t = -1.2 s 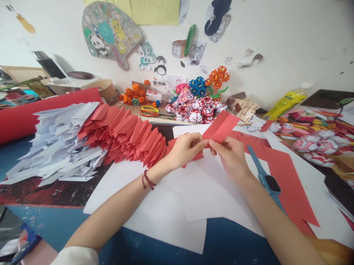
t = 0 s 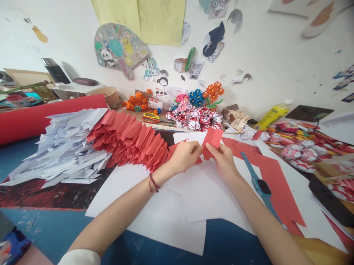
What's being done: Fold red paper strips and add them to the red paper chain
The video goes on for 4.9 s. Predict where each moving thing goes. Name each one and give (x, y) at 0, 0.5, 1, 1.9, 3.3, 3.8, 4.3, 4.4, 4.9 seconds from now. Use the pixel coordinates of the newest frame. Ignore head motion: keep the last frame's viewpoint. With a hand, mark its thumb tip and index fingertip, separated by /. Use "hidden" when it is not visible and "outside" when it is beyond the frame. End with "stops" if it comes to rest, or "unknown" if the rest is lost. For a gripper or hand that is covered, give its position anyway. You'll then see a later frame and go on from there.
red paper strip: (212, 142) (200, 152) (202, 151) (204, 156) (203, 158) (205, 159) (207, 139) (209, 138) (206, 137)
left hand: (202, 147)/(199, 153) (196, 141)/(194, 145) (201, 140)/(198, 144) (202, 144)/(202, 148) (198, 143)/(196, 148) (202, 145)/(193, 154) (197, 135)/(194, 137) (198, 137)/(195, 139) (204, 148)/(199, 153)
right hand: (206, 145)/(205, 147) (195, 151)/(194, 155) (196, 151)/(198, 156) (200, 150)/(199, 155) (200, 151)/(203, 160) (201, 151)/(202, 159) (204, 151)/(202, 148) (205, 148)/(205, 148) (205, 147)/(204, 151)

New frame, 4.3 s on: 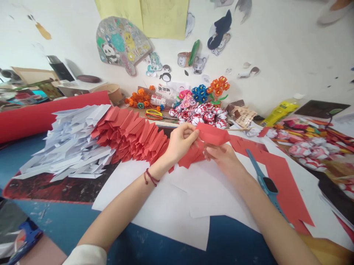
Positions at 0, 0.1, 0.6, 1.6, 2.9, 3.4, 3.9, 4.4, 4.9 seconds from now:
left hand: (201, 130)/(198, 133) (203, 133)/(199, 135) (208, 145)/(203, 150) (207, 142)/(199, 152) (208, 144)/(200, 154) (207, 144)/(205, 145) (204, 146)/(204, 146) stops

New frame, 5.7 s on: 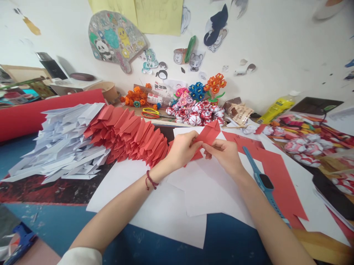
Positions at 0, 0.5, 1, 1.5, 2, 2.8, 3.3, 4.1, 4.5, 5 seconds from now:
left hand: (200, 143)/(197, 146) (202, 143)/(194, 147) (201, 142)/(196, 147) (201, 143)/(201, 143) (202, 142)/(201, 145) (201, 141)/(202, 140) (199, 140)/(202, 139) (204, 144)/(199, 151) stops
right hand: (204, 145)/(205, 151) (204, 146)/(203, 148) (205, 142)/(205, 148) (208, 141)/(208, 147) (207, 142)/(206, 145) (206, 143)/(204, 143) (204, 145)/(201, 144) (204, 146)/(204, 147) (203, 148)/(202, 151) (256, 167)/(258, 166)

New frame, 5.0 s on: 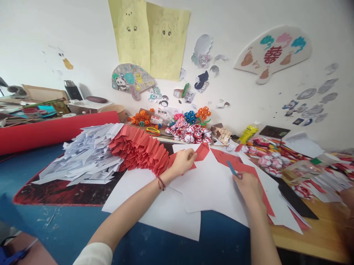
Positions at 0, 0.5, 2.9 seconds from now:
red paper strip: (201, 152) (202, 155) (204, 160)
blue smartwatch: (245, 184) (242, 184) (250, 163)
right hand: (237, 175)/(239, 175) (239, 181)/(234, 176) (253, 155)/(253, 162)

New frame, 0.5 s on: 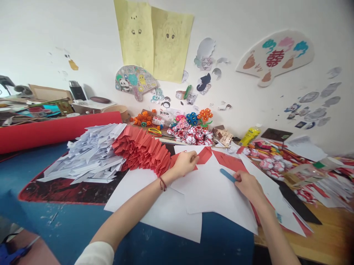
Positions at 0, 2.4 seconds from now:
blue smartwatch: (243, 186) (252, 166)
right hand: (240, 183)/(235, 179) (254, 157)/(254, 164)

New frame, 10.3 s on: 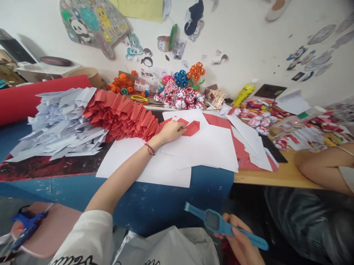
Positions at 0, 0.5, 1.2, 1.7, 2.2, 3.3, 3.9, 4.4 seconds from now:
red paper strip: (191, 129) (191, 129) (191, 129) (191, 129) (193, 125) (188, 133) (189, 137) (189, 138)
blue smartwatch: (213, 221) (173, 216) (190, 237) (175, 238) hidden hidden hidden hidden
right hand: (234, 228)/(232, 239) (185, 214)/(188, 219) (189, 233)/(191, 250) (184, 235)/(192, 245) (224, 190)/(225, 191) (192, 131)/(193, 132) (194, 134)/(191, 135) (196, 134)/(191, 134)

